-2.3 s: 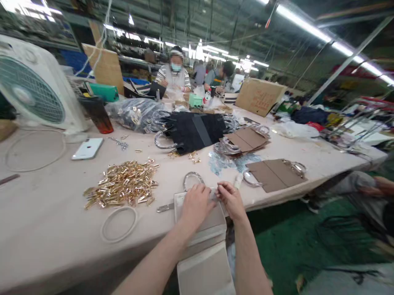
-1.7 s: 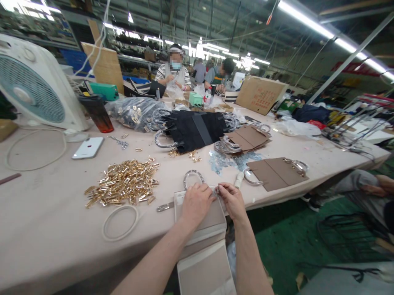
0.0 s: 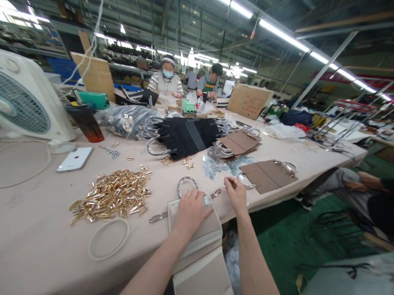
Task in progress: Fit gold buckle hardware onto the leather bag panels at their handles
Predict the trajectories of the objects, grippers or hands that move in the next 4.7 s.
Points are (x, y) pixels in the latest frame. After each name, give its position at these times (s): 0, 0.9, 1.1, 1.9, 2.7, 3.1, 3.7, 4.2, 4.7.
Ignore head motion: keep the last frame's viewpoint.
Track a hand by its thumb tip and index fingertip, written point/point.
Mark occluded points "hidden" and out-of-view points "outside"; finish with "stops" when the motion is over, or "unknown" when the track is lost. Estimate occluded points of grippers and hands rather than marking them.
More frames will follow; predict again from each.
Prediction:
beige leather bag panel with handle: (197, 248) (197, 249) (196, 250) (192, 257) stops
small metal backing plate: hidden hidden (215, 180) (182, 205) (182, 205) (182, 205) (177, 210) stops
left hand: (209, 209)/(205, 198) (198, 217)/(200, 201) (185, 215)/(184, 202) (185, 219)/(182, 212) (182, 218)/(182, 213) (183, 220)/(180, 209) stops
right hand: (224, 180)/(223, 179) (215, 183)/(218, 183) (216, 183)/(216, 181) (185, 204)/(186, 204) (186, 202)/(187, 203) (187, 203)/(188, 201) (181, 211)/(179, 212) stops

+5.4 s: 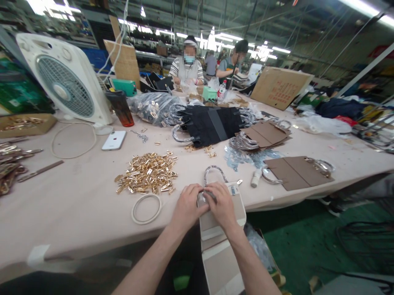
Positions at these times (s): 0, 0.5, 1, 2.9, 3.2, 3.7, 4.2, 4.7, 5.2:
beige leather bag panel with handle: (219, 237) (227, 232) stops
white-handled hand tool: (255, 178) (255, 178) (260, 172) (235, 179) (241, 180) (236, 182) (238, 184) (262, 186) (234, 193)
left hand: (206, 202)/(207, 191) (225, 204)/(237, 195) (233, 203)/(232, 189) (233, 201)/(228, 184) (234, 202)/(228, 184) (233, 202)/(227, 185) (234, 203)/(227, 185) (224, 201)/(222, 185) (220, 195)/(220, 190)
right hand: (206, 195)/(203, 190) (265, 168)/(267, 167) (256, 170)/(258, 169) (237, 165)/(233, 175) (251, 162)/(245, 170) (240, 164)/(238, 174) (245, 167)/(242, 178) (284, 175)/(273, 182) (247, 181)/(240, 192)

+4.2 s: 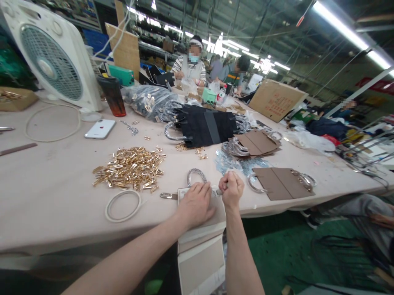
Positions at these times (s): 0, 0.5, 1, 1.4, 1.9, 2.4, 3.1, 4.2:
white-handled hand tool: (222, 189) (245, 194) (216, 198) (214, 199) (209, 198) (213, 194) (206, 191) (206, 188)
left hand: (216, 208)/(212, 189) (207, 206)/(207, 188) (203, 199)/(204, 193) (201, 198)/(203, 194) (202, 199)/(202, 196) (203, 204)/(204, 191) (202, 199)/(205, 194) (203, 205)/(202, 193)
right hand: (231, 173)/(227, 184) (268, 185)/(257, 191) (231, 187)/(222, 198) (231, 191)/(222, 200) (223, 188)/(214, 198) (228, 180)/(220, 190) (214, 176)/(208, 187) (216, 175)/(213, 188)

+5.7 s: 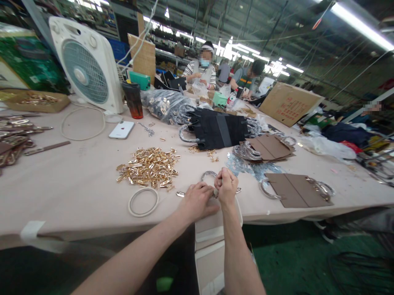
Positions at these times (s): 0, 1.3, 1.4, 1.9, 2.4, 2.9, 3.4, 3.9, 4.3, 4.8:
white-handled hand tool: (219, 190) (225, 197) (238, 200) (213, 206) (218, 211) (218, 211) (218, 212) (216, 210) (214, 209) (208, 208)
left hand: (218, 207)/(216, 196) (219, 208)/(219, 193) (218, 210)/(218, 189) (206, 212)/(205, 192) (200, 206)/(203, 196) (202, 206)/(203, 197) (202, 207)/(202, 198) (200, 200)/(203, 195) (199, 199)/(201, 192) (199, 198)/(202, 192)
right hand: (226, 168)/(222, 179) (238, 183)/(233, 195) (256, 189)/(248, 200) (227, 194)/(221, 206) (220, 189)/(216, 198) (218, 184)/(215, 193) (217, 185)/(214, 193) unknown

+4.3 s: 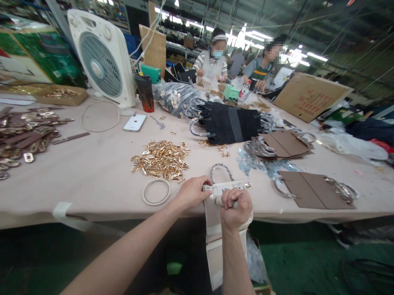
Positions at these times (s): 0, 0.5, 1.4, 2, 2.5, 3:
beige leather bag panel with handle: (222, 234) (231, 234) (231, 232) (232, 232) (227, 232) (230, 233)
white-handled hand tool: (227, 202) (220, 202) (216, 192) (213, 186) (222, 191) (212, 189)
left hand: (210, 192)/(212, 186) (210, 192)/(212, 186) (209, 199)/(212, 188) (213, 204)/(209, 188) (212, 205)/(211, 188) (212, 200)/(209, 191)
right hand: (244, 194)/(235, 202) (235, 194)/(227, 202) unknown

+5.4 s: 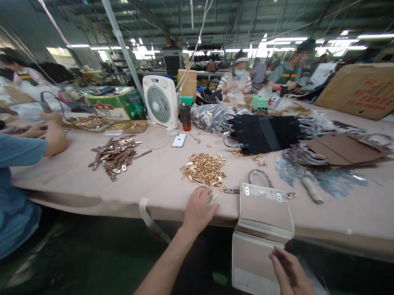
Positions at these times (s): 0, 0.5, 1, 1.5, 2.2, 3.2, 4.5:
roll of thin white tape: (203, 195) (204, 195) (203, 191) (201, 192) (202, 195) (195, 190) (193, 192)
left hand: (216, 203)/(214, 194) (213, 203)/(214, 198) (211, 200)/(216, 196) (212, 200)/(217, 197) (210, 204)/(217, 198) (200, 197)/(208, 196) (146, 199)/(139, 202)

